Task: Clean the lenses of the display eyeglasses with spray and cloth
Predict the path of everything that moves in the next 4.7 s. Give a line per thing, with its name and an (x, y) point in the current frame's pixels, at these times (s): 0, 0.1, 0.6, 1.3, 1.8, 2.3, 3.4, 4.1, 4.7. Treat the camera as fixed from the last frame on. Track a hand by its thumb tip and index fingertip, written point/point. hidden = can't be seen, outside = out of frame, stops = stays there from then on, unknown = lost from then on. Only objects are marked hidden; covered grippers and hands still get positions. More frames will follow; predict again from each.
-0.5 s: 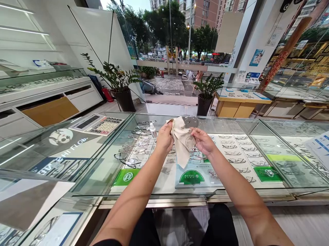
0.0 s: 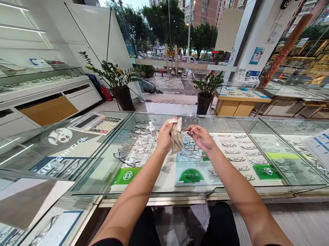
beige cleaning cloth: (176, 135) (176, 135) (170, 114) (155, 104) (146, 105) (151, 101) (158, 101) (160, 98) (161, 98)
thin silver-framed eyeglasses: (185, 128) (185, 128) (186, 112) (192, 99) (186, 96) (187, 93) (192, 89) stops
left hand: (174, 122)/(175, 119) (173, 122)/(175, 122) (185, 116)/(178, 101) (185, 105)/(166, 81) (176, 104)/(161, 84) (173, 102)/(165, 86) (179, 97)/(169, 84) (180, 97)/(170, 84) (182, 98)/(171, 79)
right hand: (192, 129)/(193, 132) (192, 129)/(193, 132) (197, 115)/(198, 120) (208, 110)/(211, 91) (206, 112)/(216, 90) (205, 106)/(211, 89) (209, 101)/(219, 83) (211, 100)/(216, 83) (209, 101)/(212, 87)

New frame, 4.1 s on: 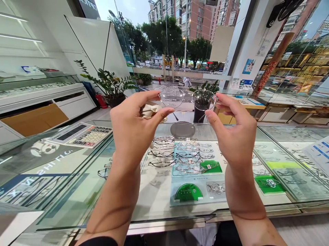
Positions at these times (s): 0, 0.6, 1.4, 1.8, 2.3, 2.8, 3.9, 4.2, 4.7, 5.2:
beige cleaning cloth: (151, 111) (151, 112) (147, 108) (154, 112) (152, 113) (151, 115) (182, 145) (181, 151) (176, 149) (105, 195)
thin silver-framed eyeglasses: (188, 98) (185, 99) (184, 92) (186, 96) (187, 99) (185, 99) (203, 101) (201, 101) (216, 101) (168, 122)
left hand: (174, 110)/(163, 94) (176, 111)/(163, 90) (177, 104)/(156, 78) (180, 111)/(156, 86) (183, 113)/(156, 87) (187, 116)/(154, 91) (185, 102)/(187, 105) (188, 105)/(196, 111) (198, 135)/(191, 133) (121, 166)/(111, 174)
right hand: (210, 113)/(214, 94) (208, 113)/(210, 98) (211, 113)/(216, 92) (225, 105)/(223, 97) (226, 102)/(224, 99) (224, 102)/(222, 100) (202, 112)/(202, 106) (201, 115)/(201, 111) (216, 112)/(216, 112) (170, 128)/(171, 128)

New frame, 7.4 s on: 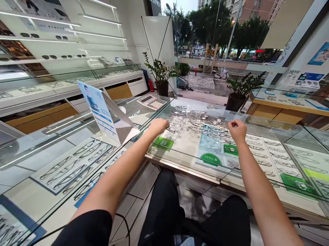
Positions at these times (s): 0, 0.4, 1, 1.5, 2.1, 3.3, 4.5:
beige cleaning cloth: (164, 127) (165, 113) (209, 123) (210, 121) (210, 119) stops
black-framed eyeglasses: (169, 130) (188, 109) (216, 114) (217, 115) (220, 115) (225, 115) (220, 113)
left hand: (167, 128)/(167, 128) (185, 111)/(183, 110) (218, 113)/(212, 116) (218, 115)/(214, 119) (220, 119)/(219, 116) (220, 120)/(220, 117) (221, 119)/(214, 114)
right hand: (229, 123)/(230, 126) (228, 119)/(228, 122) (226, 117)/(227, 121) (218, 118)/(218, 120) (222, 116)/(221, 119) (226, 117)/(233, 108) (221, 116)/(217, 115)

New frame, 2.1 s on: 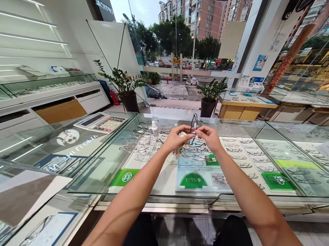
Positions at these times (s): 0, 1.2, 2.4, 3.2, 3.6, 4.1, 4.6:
beige cleaning cloth: (181, 140) (183, 143) (183, 140) (189, 154) (186, 153) stops
black-framed eyeglasses: (194, 130) (199, 128) (193, 127) (205, 128) stops
small white spray bottle: (155, 128) (155, 128) (155, 128) (155, 128) (154, 127) (153, 125) (166, 119)
left hand: (194, 135)/(193, 131) (195, 136)/(194, 131) (195, 134)/(187, 129) (194, 130)/(193, 132) (172, 124)/(167, 117) (156, 129)/(153, 125) (170, 116)/(167, 109)
right hand: (196, 131)/(196, 133) (201, 130)/(207, 118) (195, 131)/(191, 129) (203, 124)/(200, 127) stops

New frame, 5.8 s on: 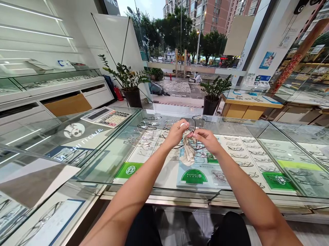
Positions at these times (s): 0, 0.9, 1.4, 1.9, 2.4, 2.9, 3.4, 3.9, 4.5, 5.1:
beige cleaning cloth: (188, 150) (188, 150) (188, 150) (188, 150) (188, 150) (187, 148) (186, 140) (189, 142) (196, 146) (194, 143)
black-framed eyeglasses: (197, 128) (205, 124) (206, 122) (207, 122) (208, 122) (206, 123) (200, 125) (207, 121) stops
small white spray bottle: (183, 126) (178, 121) (158, 119) (158, 122) stops
left hand: (189, 123)/(186, 130) (184, 121)/(181, 124) (162, 123)/(159, 122) (163, 123)/(155, 118) (190, 135)/(183, 139) (188, 132)/(185, 135) (188, 123)/(183, 130) (197, 131)/(192, 133) (196, 127)/(193, 129) (192, 127)/(190, 128)
right hand: (193, 134)/(189, 138) (202, 125)/(198, 127) (204, 124)/(201, 127) (205, 124)/(202, 126) (206, 123)/(201, 124) (206, 123)/(201, 124) (201, 127)/(196, 128) (207, 122)/(202, 123) stops

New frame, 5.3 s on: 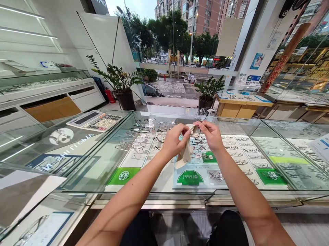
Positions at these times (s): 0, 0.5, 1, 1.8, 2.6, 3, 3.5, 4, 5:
beige cleaning cloth: (185, 148) (187, 150) (187, 150) (187, 149) (186, 149) (187, 146) (187, 145) (189, 142) (178, 137)
black-framed eyeglasses: (200, 123) (199, 124) (198, 125) (197, 125) (198, 125) (197, 125) (194, 125) (196, 127) (187, 129)
left hand: (191, 133)/(189, 134) (194, 132)/(191, 131) (197, 136)/(194, 139) (195, 132)/(193, 137) (195, 133)/(192, 137) (195, 133)/(192, 135) (197, 137)/(194, 136) (196, 138)/(194, 138) (179, 118)/(185, 125)
right hand: (200, 125)/(195, 125) (197, 126)/(193, 126) (196, 126)/(192, 127) (194, 128)/(190, 128) (194, 129)/(190, 129) (192, 129)/(188, 128) (194, 128)/(192, 129) (198, 125)/(196, 127) (190, 135)/(188, 138)

